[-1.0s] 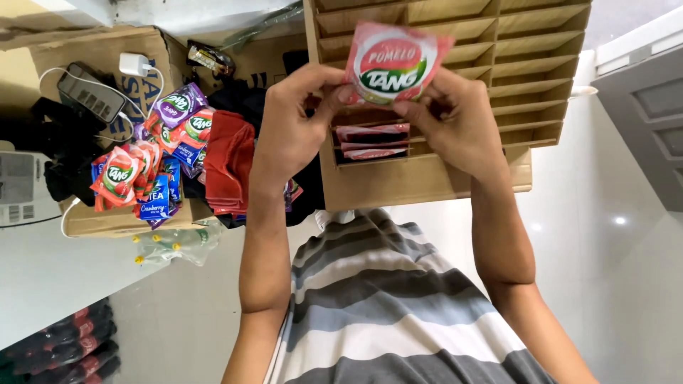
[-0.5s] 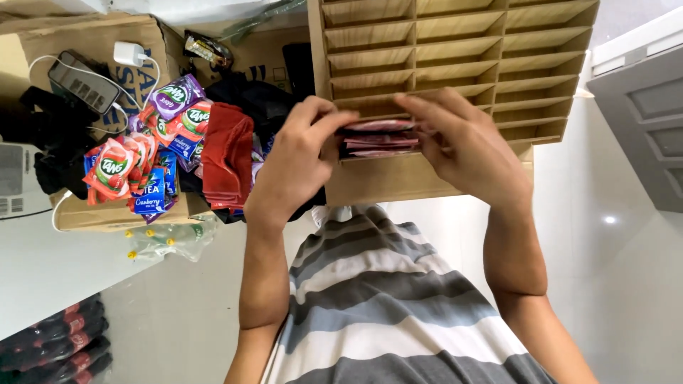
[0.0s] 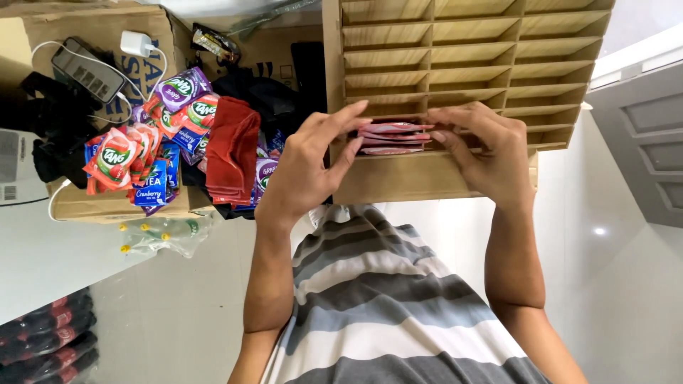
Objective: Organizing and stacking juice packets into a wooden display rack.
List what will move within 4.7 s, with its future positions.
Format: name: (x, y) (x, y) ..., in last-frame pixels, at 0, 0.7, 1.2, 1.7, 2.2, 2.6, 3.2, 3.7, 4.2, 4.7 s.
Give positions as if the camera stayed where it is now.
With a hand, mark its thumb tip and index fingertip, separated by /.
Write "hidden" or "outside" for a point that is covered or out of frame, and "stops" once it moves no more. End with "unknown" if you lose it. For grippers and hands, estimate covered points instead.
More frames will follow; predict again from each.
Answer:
pink Pomelo Tang packet: (394, 127) (424, 115) stops
red cloth: (232, 149) (232, 149) (232, 149) (232, 159) (242, 129) (234, 194) (387, 232) (551, 266) (521, 267) (427, 298)
red Tang packet: (114, 158) (114, 158) (114, 158) (114, 158) (114, 148) (214, 161) (358, 230) (333, 227) (315, 225) (303, 223)
left hand: (363, 142)/(369, 109) (373, 147)/(337, 103) (216, 165)/(201, 148) (110, 189)/(95, 182) (129, 160)/(93, 151) (201, 190)/(219, 163) (320, 289)/(360, 218) (538, 271)/(535, 218) (452, 237)/(475, 202) (277, 205)/(276, 200)
right hand: (436, 131)/(432, 112) (424, 151)/(456, 96) (329, 232)/(316, 207) (230, 157)/(227, 124) (269, 152)/(260, 137) (252, 215)/(248, 178) (384, 239)/(392, 232) (575, 299)/(558, 264) (519, 295)/(510, 272) (436, 305)/(421, 282)

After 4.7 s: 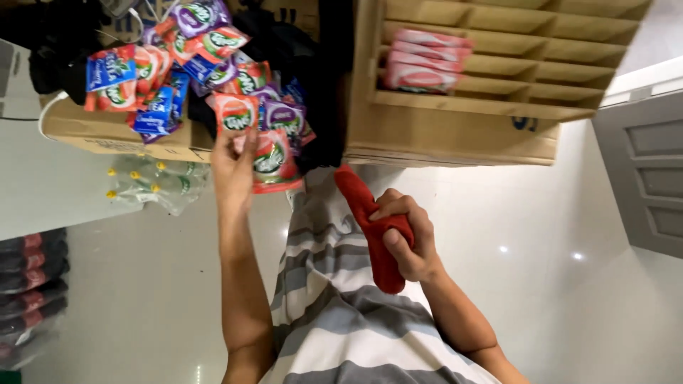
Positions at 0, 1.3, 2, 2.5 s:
red cloth: (379, 229) (227, 45) (203, 103) (198, 129)
red Tang packet: (272, 161) (247, 207) (231, 202) (184, 148)
red strawberry Tang packet: (236, 115) hidden hidden (178, 98)
left hand: (247, 134)/(248, 133) (243, 141)/(281, 147) (226, 121)/(252, 109) (137, 86)/(167, 96)
right hand: (387, 235)/(377, 217) (217, 50)/(225, 52) (210, 115)/(217, 101) (206, 114)/(209, 107)

